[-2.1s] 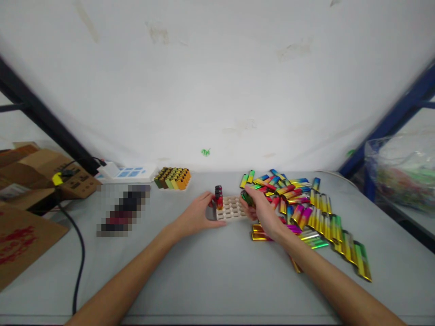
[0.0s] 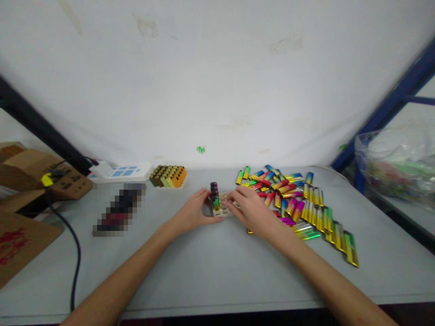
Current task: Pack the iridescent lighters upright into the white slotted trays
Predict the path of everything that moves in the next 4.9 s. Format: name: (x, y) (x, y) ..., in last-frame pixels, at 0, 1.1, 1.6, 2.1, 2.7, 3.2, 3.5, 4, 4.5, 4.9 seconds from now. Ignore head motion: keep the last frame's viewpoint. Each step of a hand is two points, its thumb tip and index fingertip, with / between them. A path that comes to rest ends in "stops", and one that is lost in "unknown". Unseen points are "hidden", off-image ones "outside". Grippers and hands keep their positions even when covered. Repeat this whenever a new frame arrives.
green and gold lighter: (309, 236) (307, 226) (260, 185) (245, 193) (245, 193) (220, 204) (215, 209) stops
right hand: (225, 204)/(227, 203) (310, 232)/(299, 222) (258, 180)/(256, 184) (246, 180)/(246, 202) (246, 180)/(239, 198) (226, 201)/(225, 200) (221, 210)/(216, 207) (215, 215)/(217, 200) (266, 197)/(263, 196) (295, 225)/(295, 225)

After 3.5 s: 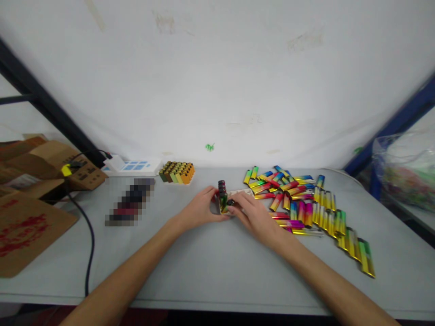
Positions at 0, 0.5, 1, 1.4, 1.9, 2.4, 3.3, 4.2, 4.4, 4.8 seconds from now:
magenta and gold lighter: (299, 252) (299, 252) (299, 252) (299, 252) (296, 236) (283, 204) (254, 187) (232, 195) (231, 193) (226, 189)
left hand: (230, 217)/(223, 201) (226, 216)/(222, 201) (229, 217)/(221, 200) (228, 218)/(222, 198) (229, 217)/(222, 200) (229, 218)/(222, 199) (228, 219)/(224, 198) (228, 226)/(228, 201) (227, 226)/(228, 200) (226, 221)/(223, 200)
right hand: (229, 208)/(224, 204) (222, 212)/(225, 198) (275, 198)/(271, 197) (304, 227)/(305, 228) (291, 236)/(289, 230) (272, 206)/(268, 212) (245, 185)/(249, 193) (232, 198)/(232, 199) (235, 197)/(234, 192) (284, 203)/(276, 205)

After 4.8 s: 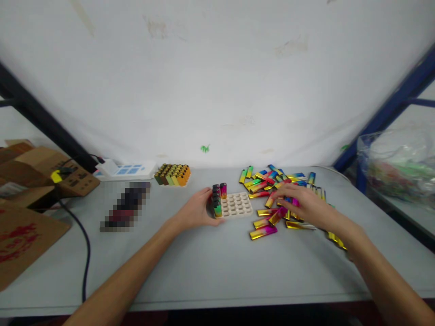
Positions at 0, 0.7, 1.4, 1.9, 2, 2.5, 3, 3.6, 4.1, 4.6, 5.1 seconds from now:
magenta and gold lighter: (277, 216) (272, 207) (250, 192) (252, 197) (250, 196) (230, 193) (225, 195) stops
red and gold lighter: hidden hidden hidden hidden hidden hidden hidden (269, 200) (271, 193) (259, 184) (258, 195)
right hand: (278, 200)/(271, 202) (275, 210)/(272, 205) (244, 186)/(246, 198) (242, 195)/(250, 206) (240, 193)/(245, 202) (227, 188)/(229, 191) (224, 193)/(225, 192) (264, 192)/(264, 195) (274, 196)/(272, 187) (254, 181)/(251, 181) (253, 190)/(261, 203)

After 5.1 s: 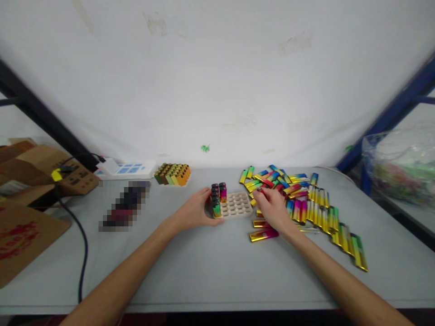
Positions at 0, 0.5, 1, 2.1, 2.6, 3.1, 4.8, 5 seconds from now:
red and gold lighter: (258, 196) (246, 192) (228, 196) (223, 198) stops
silver and gold lighter: (308, 230) (308, 230) (308, 230) (308, 230) (304, 213) (261, 188) (230, 203) (226, 203)
right hand: (253, 191)/(262, 204) (243, 192)/(243, 196) (226, 196)/(230, 199) (302, 213)/(298, 211) (303, 218)/(296, 211) (257, 183)/(254, 183) (228, 197)/(228, 195) (225, 200)/(225, 198)

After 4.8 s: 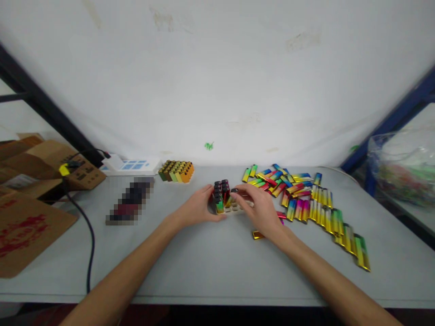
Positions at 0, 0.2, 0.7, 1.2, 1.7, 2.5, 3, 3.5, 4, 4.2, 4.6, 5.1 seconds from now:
blue and gold lighter: (291, 209) (291, 209) (291, 209) (291, 209) (293, 204) (263, 198) (252, 192) (231, 203) (228, 204) stops
red and gold lighter: (264, 195) (264, 195) (264, 195) (264, 195) (264, 195) (264, 195) (264, 195) (264, 195) (263, 195) (262, 195) (262, 195) (272, 186)
right hand: (232, 195)/(232, 193) (229, 198)/(229, 196) (222, 200)/(228, 201) (281, 197)/(282, 200) (290, 201)/(288, 198) (253, 185)/(262, 202) (246, 190)/(244, 194) (231, 201)/(230, 201) (226, 206)/(231, 201) (248, 200)/(249, 196) (269, 196)/(262, 196) (270, 185)/(266, 182)

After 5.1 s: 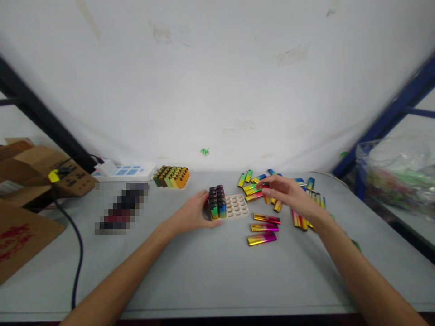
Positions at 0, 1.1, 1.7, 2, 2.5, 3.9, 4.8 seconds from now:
red and gold lighter: (266, 192) (256, 195) (234, 190) (230, 193) stops
red and gold lighter: hidden hidden (275, 195) (275, 195) (275, 195) (258, 190) (246, 193)
right hand: (264, 190)/(260, 188) (253, 183)/(252, 202) (234, 184)/(233, 186) (228, 191)/(229, 190) (227, 196)/(225, 189) (254, 181)/(253, 183) (241, 190)/(243, 197)

